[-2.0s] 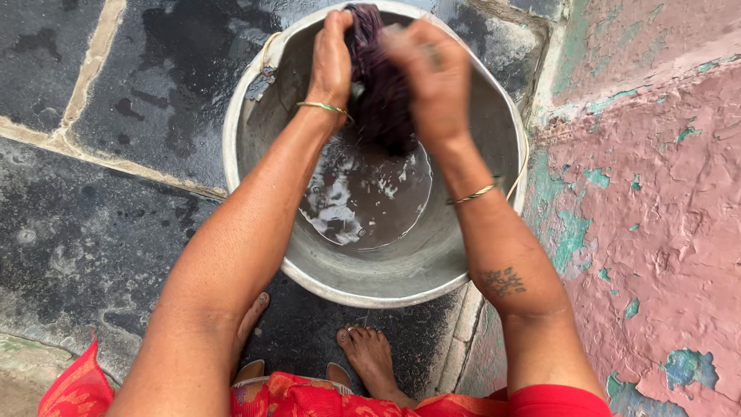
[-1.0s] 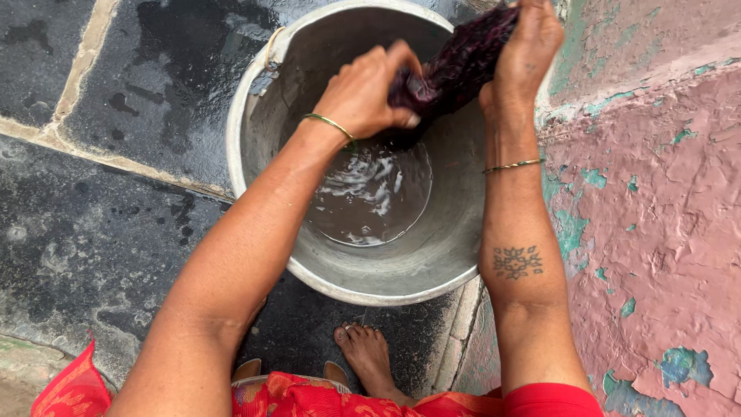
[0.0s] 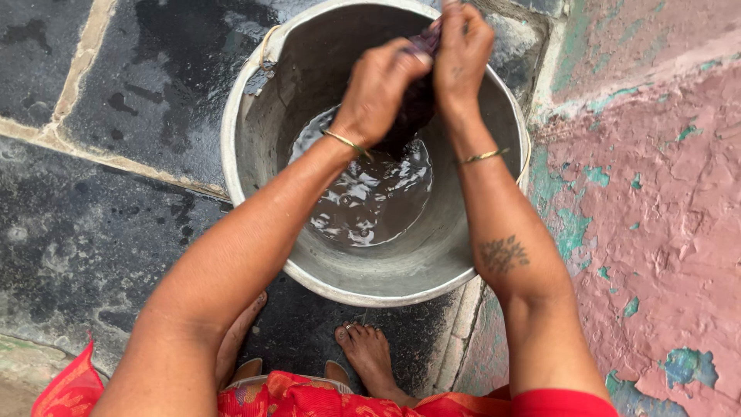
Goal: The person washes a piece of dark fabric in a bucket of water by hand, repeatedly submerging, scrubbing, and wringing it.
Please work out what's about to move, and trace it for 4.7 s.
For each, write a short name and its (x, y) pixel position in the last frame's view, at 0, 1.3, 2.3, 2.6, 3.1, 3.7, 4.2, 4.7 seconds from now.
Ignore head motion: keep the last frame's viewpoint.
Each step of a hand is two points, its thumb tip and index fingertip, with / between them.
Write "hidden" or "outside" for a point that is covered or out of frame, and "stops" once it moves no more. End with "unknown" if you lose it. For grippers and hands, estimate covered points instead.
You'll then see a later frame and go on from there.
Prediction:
dark purple wet cloth: (413, 98) (413, 93) (419, 90) (421, 91) (398, 82) (409, 90) (455, 81) (385, 80)
left hand: (418, 52)/(419, 65) (410, 34)/(399, 55) (425, 68)/(405, 51) (405, 66)/(393, 66) outside/(352, 5) (412, 22)/(394, 45) (437, 94)/(417, 93) outside/(356, 1)
right hand: outside/(439, 25) (423, 9)/(420, 43) outside outside (457, 5)/(441, 27) outside/(437, 27) outside/(534, 17) (425, 16)/(417, 50)

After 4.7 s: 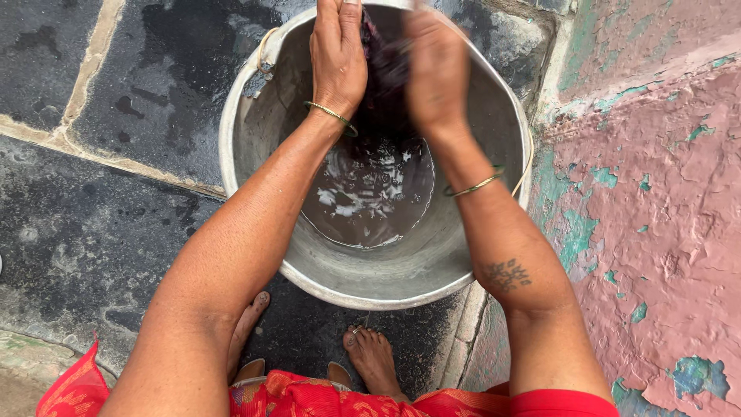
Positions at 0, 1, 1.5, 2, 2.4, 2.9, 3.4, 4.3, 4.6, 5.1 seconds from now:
dark purple wet cloth: (383, 81) (394, 82) (448, 69) (372, 75) (381, 121) (385, 76) (427, 71) (397, 93) (400, 103) (403, 91)
left hand: outside/(355, 2) outside/(380, 6) (411, 82)/(392, 74) (345, 3)/(360, 27) (371, 17)/(395, 42) (366, 2)/(387, 25) (411, 29)/(392, 65) (395, 13)/(396, 40) (401, 50)/(399, 37) (391, 44)/(391, 30)
right hand: (423, 16)/(416, 50) (398, 28)/(402, 35) outside/(531, 8) (407, 23)/(401, 46) (389, 15)/(396, 46) (394, 28)/(413, 12) (451, 3)/outside (408, 22)/(426, 34) (415, 72)/(417, 37) (409, 41)/(417, 33)

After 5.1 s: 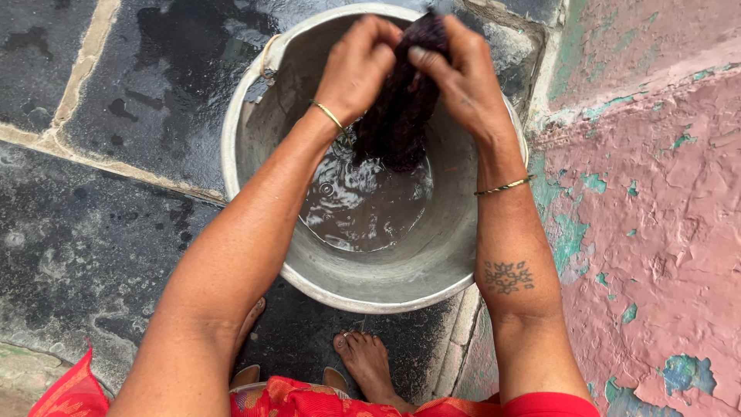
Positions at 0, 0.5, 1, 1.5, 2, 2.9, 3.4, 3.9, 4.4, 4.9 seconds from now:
dark purple wet cloth: (403, 98) (422, 72) (365, 143) (398, 113) (391, 114) (432, 78) (391, 77) (370, 131) (390, 101) (395, 102)
left hand: (391, 53)/(391, 39) (385, 43)/(379, 41) (362, 35)/(374, 58) (409, 32)/(398, 63) (408, 29)/(380, 49) (418, 80)/(393, 63) (348, 9)/(358, 12) (376, 23)/(388, 58) (385, 17)/(399, 43) (394, 11)/(388, 32)
right hand: (410, 51)/(417, 43) outside (370, 41)/(372, 58) (429, 13)/(420, 48) (382, 86)/(386, 72) outside (422, 12)/(437, 10) (380, 29)/(396, 54) (409, 18)/(402, 32) (395, 69)/(399, 62)

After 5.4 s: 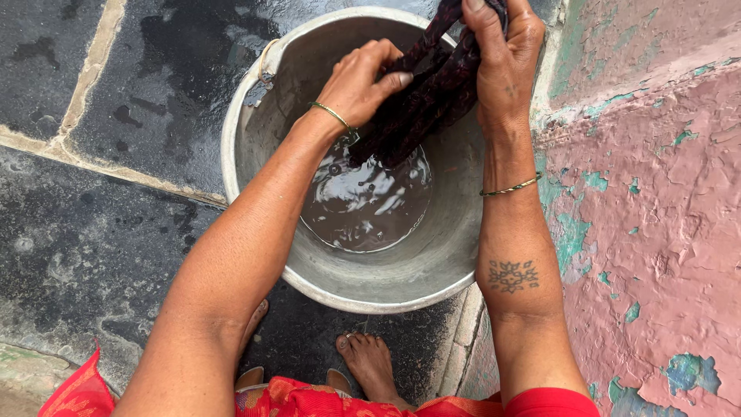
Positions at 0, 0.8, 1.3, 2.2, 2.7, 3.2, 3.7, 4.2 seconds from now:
dark purple wet cloth: (428, 93) (399, 104) (411, 91) (439, 80) (438, 78) (455, 73) (414, 70) (368, 85)
left hand: (410, 77)/(394, 65) (410, 44)/(376, 41) (420, 39)/(397, 46) (420, 64)/(389, 57) (401, 38)/(393, 45) (405, 103)/(446, 38) outside/(335, 9) (320, 3)/(330, 26)
right hand: (473, 1)/outside (397, 66)/(401, 51) (428, 39)/(431, 33) (496, 3)/outside outside/(524, 10) outside outside/(501, 5) (386, 33)/(394, 44)

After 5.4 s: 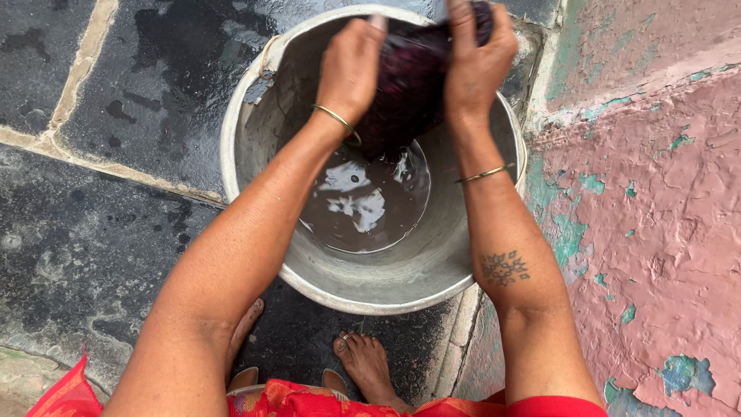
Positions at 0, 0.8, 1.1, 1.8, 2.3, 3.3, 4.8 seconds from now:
dark purple wet cloth: (408, 81) (421, 109) (381, 109) (415, 104) (397, 99) (404, 77) (377, 66)
left hand: (378, 24)/(373, 43) (426, 53)/(420, 84) (354, 15)/(355, 51) (380, 27)/(391, 58) (371, 44)/(381, 80) (358, 0)/(356, 29) outside
right hand: outside/(461, 19) (436, 9)/(448, 39) (381, 41)/(397, 60) (465, 6)/(451, 34) (403, 20)/(399, 35) outside/(464, 31) (397, 77)/(416, 52)

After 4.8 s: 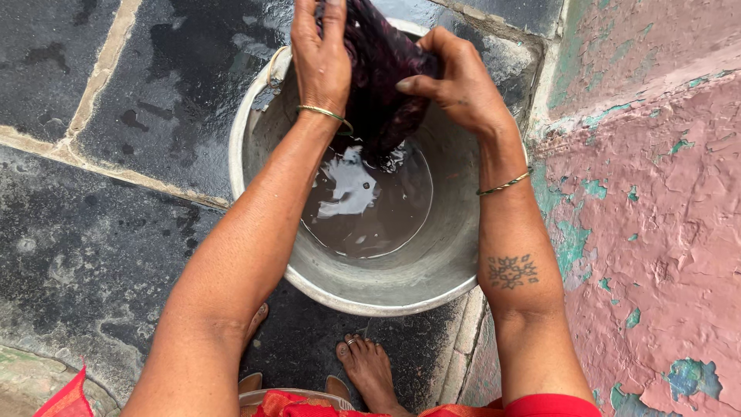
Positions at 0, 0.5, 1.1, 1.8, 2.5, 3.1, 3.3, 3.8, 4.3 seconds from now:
dark purple wet cloth: (382, 75) (383, 91) (419, 113) (369, 81) (372, 83) (375, 116) (390, 128) (404, 119) (385, 77)
left hand: outside outside/(321, 26) (442, 67)/(416, 66) outside/(334, 7) outside/(326, 8) (368, 15)/(360, 35) (398, 33)/(385, 58) (432, 70)/(411, 71) (365, 6)/(360, 19)
right hand: (402, 86)/(419, 62) (416, 24)/(417, 67) (462, 16)/(447, 61) (388, 83)/(396, 61) (398, 78)/(402, 84) (387, 48)/(383, 88) (409, 35)/(409, 80) (453, 24)/(432, 64) (407, 88)/(413, 70)

